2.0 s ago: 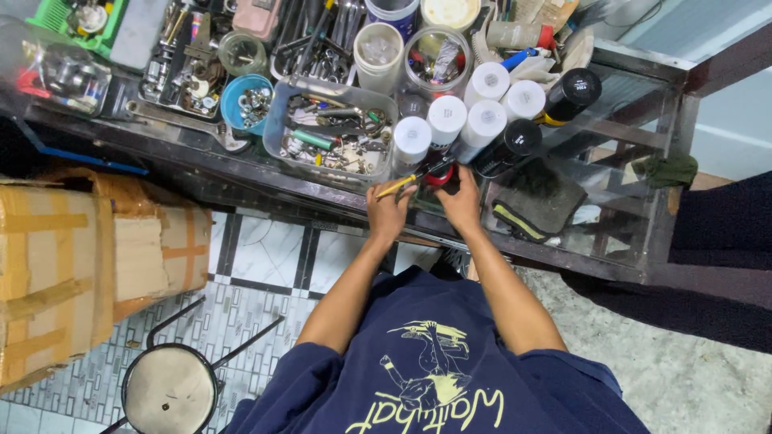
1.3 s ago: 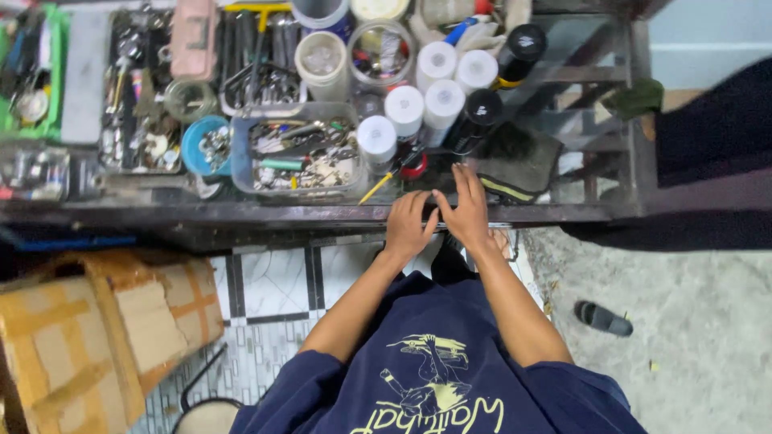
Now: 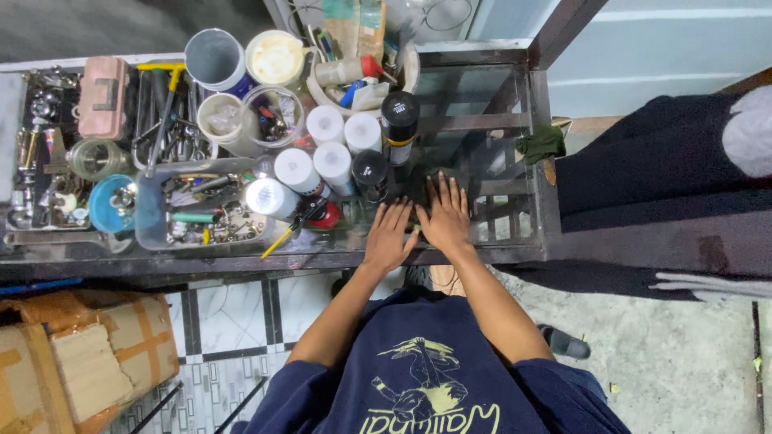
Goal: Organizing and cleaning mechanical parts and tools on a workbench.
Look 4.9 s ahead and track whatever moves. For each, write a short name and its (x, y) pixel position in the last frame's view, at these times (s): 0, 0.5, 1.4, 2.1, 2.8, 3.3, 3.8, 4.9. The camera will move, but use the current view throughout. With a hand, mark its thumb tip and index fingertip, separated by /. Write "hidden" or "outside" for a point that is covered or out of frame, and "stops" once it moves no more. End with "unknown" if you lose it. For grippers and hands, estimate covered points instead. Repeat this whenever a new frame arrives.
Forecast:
dark pad with yellow-green edge: (439, 193) (456, 151) (461, 176) (467, 185) stops
small part with white tip: hidden (451, 228) (451, 228) (463, 235) (455, 223) (385, 226) (262, 248) hidden
left hand: (417, 230)/(410, 201) (413, 225)/(401, 196) (413, 227)/(403, 200) (413, 228)/(405, 205) (437, 238)/(436, 215) (377, 241)/(368, 228) (245, 264)/(237, 254) (179, 248)/(163, 229)
right hand: (418, 206)/(430, 176) (439, 148)/(454, 117) (441, 190)/(446, 160) (453, 241)/(462, 224) (453, 232)/(458, 214) (388, 234)/(385, 223) (260, 257)/(252, 245) (184, 255)/(176, 233)

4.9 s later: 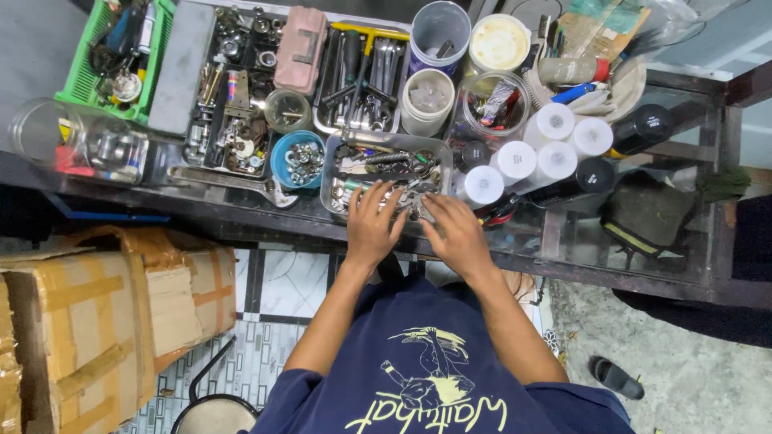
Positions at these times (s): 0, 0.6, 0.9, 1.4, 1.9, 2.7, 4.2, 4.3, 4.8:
small dark metal part: hidden hidden hidden hidden hidden (697, 275) (701, 221) (703, 226) (626, 237)
left hand: (405, 212)/(399, 190) (437, 214)/(434, 187) (489, 215)/(494, 184) (581, 228)/(597, 199) (661, 246)/(683, 217) (662, 245)/(672, 214) (742, 237)/(747, 222) (740, 240)/(748, 229) (645, 250)/(653, 244)
right hand: (424, 222)/(424, 198) (448, 228)/(456, 200) (500, 228)/(517, 201) (595, 237)/(618, 211) (677, 250)/(702, 224) (655, 196)/(662, 179) (711, 223)/(709, 215) (709, 231)/(708, 222) (637, 246)/(639, 238)

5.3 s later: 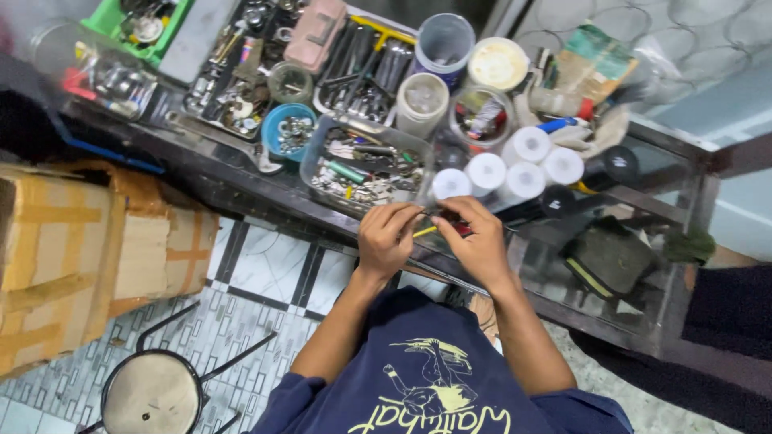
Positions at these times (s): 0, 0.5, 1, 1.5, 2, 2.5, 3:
small dark metal part: (427, 212) (359, 180) hidden hidden hidden hidden hidden
left hand: (416, 217)/(418, 207) (359, 187)/(358, 179) (358, 183)/(357, 166) (387, 195)/(386, 169) (464, 224)/(473, 201) (539, 268)/(557, 245) (587, 286)/(604, 260)
right hand: (436, 220)/(439, 205) (377, 199)/(383, 179) (379, 202)/(387, 173) (398, 207)/(407, 178) (473, 231)/(491, 207) (553, 269)/(576, 249) (598, 288)/(621, 268)

